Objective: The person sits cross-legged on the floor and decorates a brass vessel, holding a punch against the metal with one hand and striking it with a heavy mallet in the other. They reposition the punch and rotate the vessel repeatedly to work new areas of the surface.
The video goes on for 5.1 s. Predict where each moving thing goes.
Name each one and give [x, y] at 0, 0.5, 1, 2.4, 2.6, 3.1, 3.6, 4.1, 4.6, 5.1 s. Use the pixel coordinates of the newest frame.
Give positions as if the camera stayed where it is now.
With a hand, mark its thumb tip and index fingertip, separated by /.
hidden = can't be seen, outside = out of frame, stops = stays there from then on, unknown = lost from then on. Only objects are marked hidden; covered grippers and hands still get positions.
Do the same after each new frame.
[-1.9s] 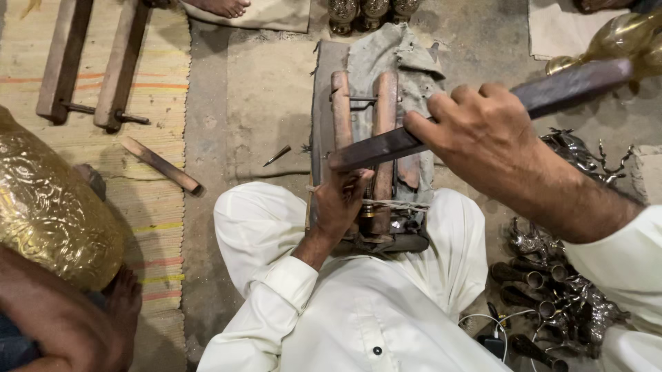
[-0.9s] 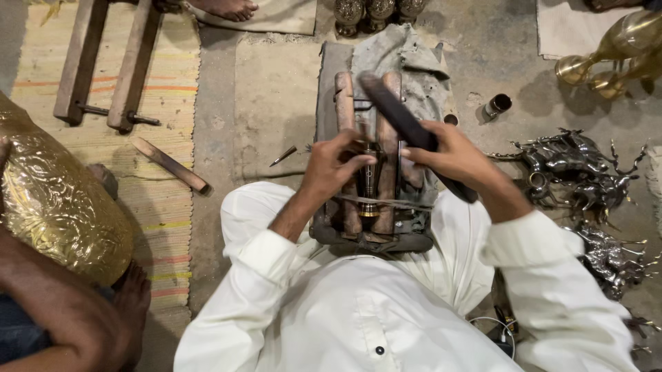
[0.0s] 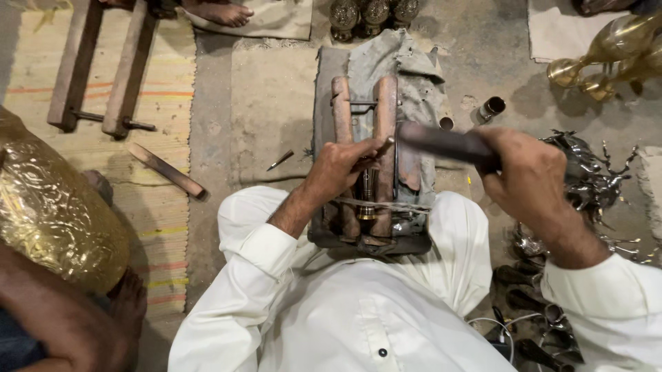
dark wooden mallet bar: [488, 154] [465, 111] [447, 89] [447, 88] [492, 101] [493, 134] [482, 174] [484, 191] [484, 199] [465, 142]
slim metal punch: [382, 149] [359, 147] [344, 151] [355, 154] [358, 156] [388, 149] [398, 153] [403, 155] [382, 140] [356, 154]
left hand: [373, 163]/[381, 140] [368, 161]/[361, 147] [360, 160]/[350, 154] [369, 162]/[354, 152] [370, 164]/[360, 140] [379, 161]/[386, 143] [379, 167]/[393, 148] [385, 162]/[397, 151] [376, 156]/[385, 133] [368, 162]/[357, 153]
right hand: [486, 162]/[477, 131] [450, 107]/[435, 92] [410, 98]/[401, 84] [443, 91]/[432, 62] [463, 106]/[442, 89] [500, 149]/[492, 124] [488, 193]/[490, 163] [464, 192]/[481, 181] [476, 211]/[478, 180] [458, 134]/[463, 120]

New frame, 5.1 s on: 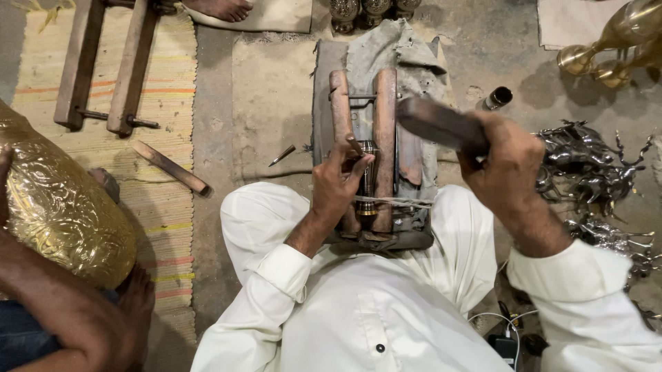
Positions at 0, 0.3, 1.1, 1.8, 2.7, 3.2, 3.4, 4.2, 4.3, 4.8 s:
dark wooden mallet bar: [468, 134] [488, 133] [500, 154] [499, 181] [411, 153] [393, 141] [435, 146] [488, 170] [490, 159] [485, 119]
slim metal punch: [358, 149] [372, 151] [393, 143] [409, 154] [325, 137] [335, 152] [394, 142] [400, 146] [397, 145] [376, 145]
left hand: [370, 156]/[359, 147] [379, 156]/[370, 142] [384, 157]/[391, 138] [381, 161]/[403, 149] [341, 153]/[335, 132] [351, 162]/[348, 143] [388, 161]/[392, 136] [385, 162]/[394, 142] [383, 160]/[390, 141] [378, 160]/[373, 140]
right hand: [461, 126]/[466, 112] [472, 136]/[462, 112] [493, 164]/[493, 136] [479, 188]/[495, 170] [389, 167]/[404, 152] [371, 158]/[376, 142] [420, 163]/[415, 147] [483, 175]/[483, 149] [483, 168]/[486, 140] [483, 120]/[469, 101]

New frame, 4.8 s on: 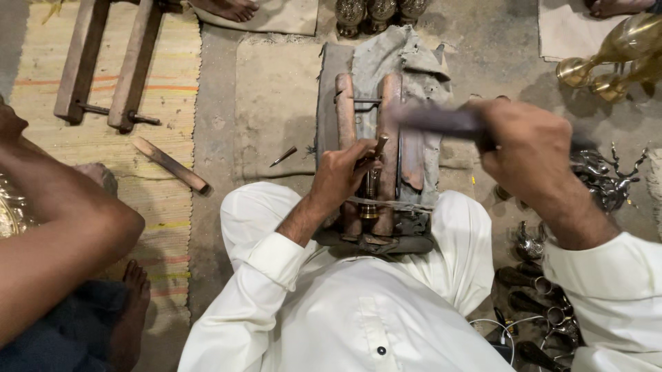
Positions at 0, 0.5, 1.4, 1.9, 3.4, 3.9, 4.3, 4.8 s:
dark wooden mallet bar: [488, 126] [474, 105] [479, 106] [483, 117] [390, 145] [461, 177] [494, 171] [497, 174]
slim metal punch: [379, 149] [367, 148] [353, 166] [355, 164] [316, 169] [397, 140] [404, 150] [393, 145]
left hand: [380, 164]/[376, 144] [377, 163]/[365, 154] [373, 166]/[358, 164] [369, 164]/[359, 156] [332, 188]/[327, 168] [392, 153]/[400, 133] [392, 156]/[403, 145] [389, 154]/[404, 140]
right hand: [485, 127]/[472, 108] [453, 106]/[446, 93] [437, 115]/[429, 98] [462, 122]/[449, 105] [368, 166]/[385, 139] [446, 191]/[445, 171] [490, 177]/[495, 154] [495, 184]/[496, 156]

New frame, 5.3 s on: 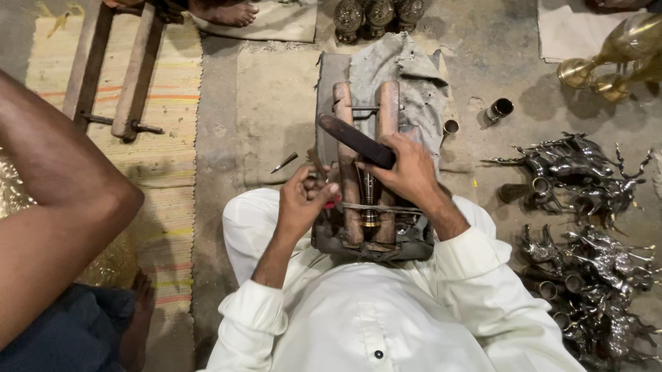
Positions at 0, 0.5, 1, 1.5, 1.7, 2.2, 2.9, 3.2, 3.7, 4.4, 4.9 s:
dark wooden mallet bar: [381, 155] [396, 137] [378, 152] [446, 158] [459, 165] [497, 142] [487, 141] [497, 145] [504, 163] [519, 144] [501, 128]
slim metal punch: [320, 170] [317, 167] [317, 160] [364, 137] [367, 143] [385, 148] [378, 144] [387, 150] [393, 151] [378, 147] [373, 150]
left hand: [333, 187]/[326, 169] [331, 185]/[326, 165] [332, 179]/[325, 162] [376, 156]/[367, 138] [376, 157]/[364, 137] [383, 161]/[382, 141] [379, 159]/[376, 138] [383, 164]/[385, 144] [382, 165]/[389, 146] [376, 161]/[378, 140] [376, 160]/[375, 138]
right hand: [363, 166]/[381, 147] [376, 160]/[388, 149] [355, 172]/[376, 147] [431, 176]/[427, 157] [443, 180]/[451, 151] [488, 154]/[472, 119] [480, 150]/[475, 119] [494, 155]/[489, 127] [498, 174]/[493, 141] [497, 156]/[518, 136] [487, 136]/[473, 107]

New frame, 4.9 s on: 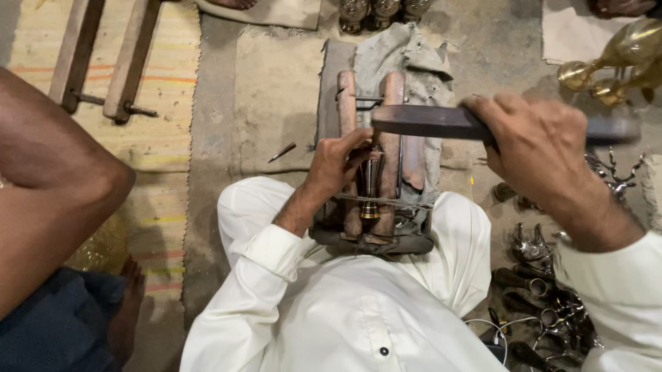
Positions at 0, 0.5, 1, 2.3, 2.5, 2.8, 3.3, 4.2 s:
dark wooden mallet bar: [503, 125] [463, 83] [417, 74] [504, 112] [504, 107] [489, 111] [507, 137] [399, 130]
slim metal punch: [373, 143] [354, 134] [340, 143] [361, 148] [363, 147] [374, 144] [353, 136] [334, 126]
left hand: [375, 153]/[375, 131] [368, 150]/[358, 140] [365, 150]/[347, 144] [378, 151]/[359, 141] [379, 151]/[361, 137] [383, 155]/[372, 143] [368, 143]/[357, 136] [351, 143]/[344, 129]
right hand: [489, 132]/[476, 103] [443, 83]/[429, 68] [393, 84]/[386, 64] [480, 116]/[464, 91] [478, 106]/[462, 87] [479, 110]/[475, 100] [493, 147]/[485, 119] [383, 155]/[389, 135]

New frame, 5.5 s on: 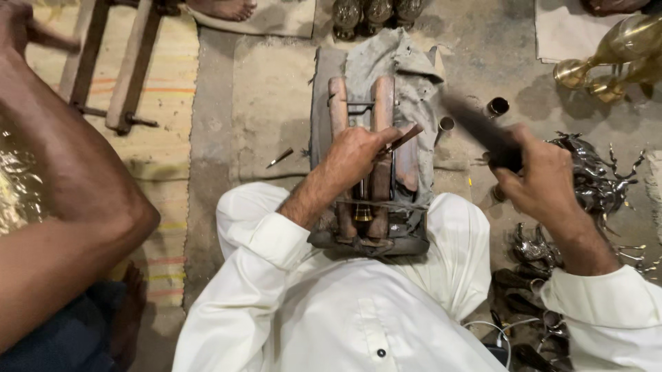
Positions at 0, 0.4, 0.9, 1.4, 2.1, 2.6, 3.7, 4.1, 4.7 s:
dark wooden mallet bar: [503, 145] [525, 139] [494, 175] [493, 128] [489, 103] [479, 103] [474, 115] [472, 120] [507, 152]
slim metal punch: [402, 139] [403, 143] [410, 145] [374, 139] [366, 141] [358, 149] [348, 155] [365, 153] [395, 143]
left hand: [380, 147]/[397, 133] [376, 152]/[399, 134] [387, 157]/[398, 144] [376, 157]/[373, 133] [374, 156]/[362, 143] [370, 158]/[360, 149] [361, 158]/[354, 146] [375, 162]/[365, 151] [378, 158]/[388, 138]
right hand: [494, 166]/[501, 138] [494, 163]/[510, 141] [487, 191]/[497, 159] [477, 146]/[484, 115] [471, 105]/[458, 91] [458, 106]/[441, 87] [466, 125]/[450, 107] [466, 120]/[461, 105] [508, 165]/[500, 129]

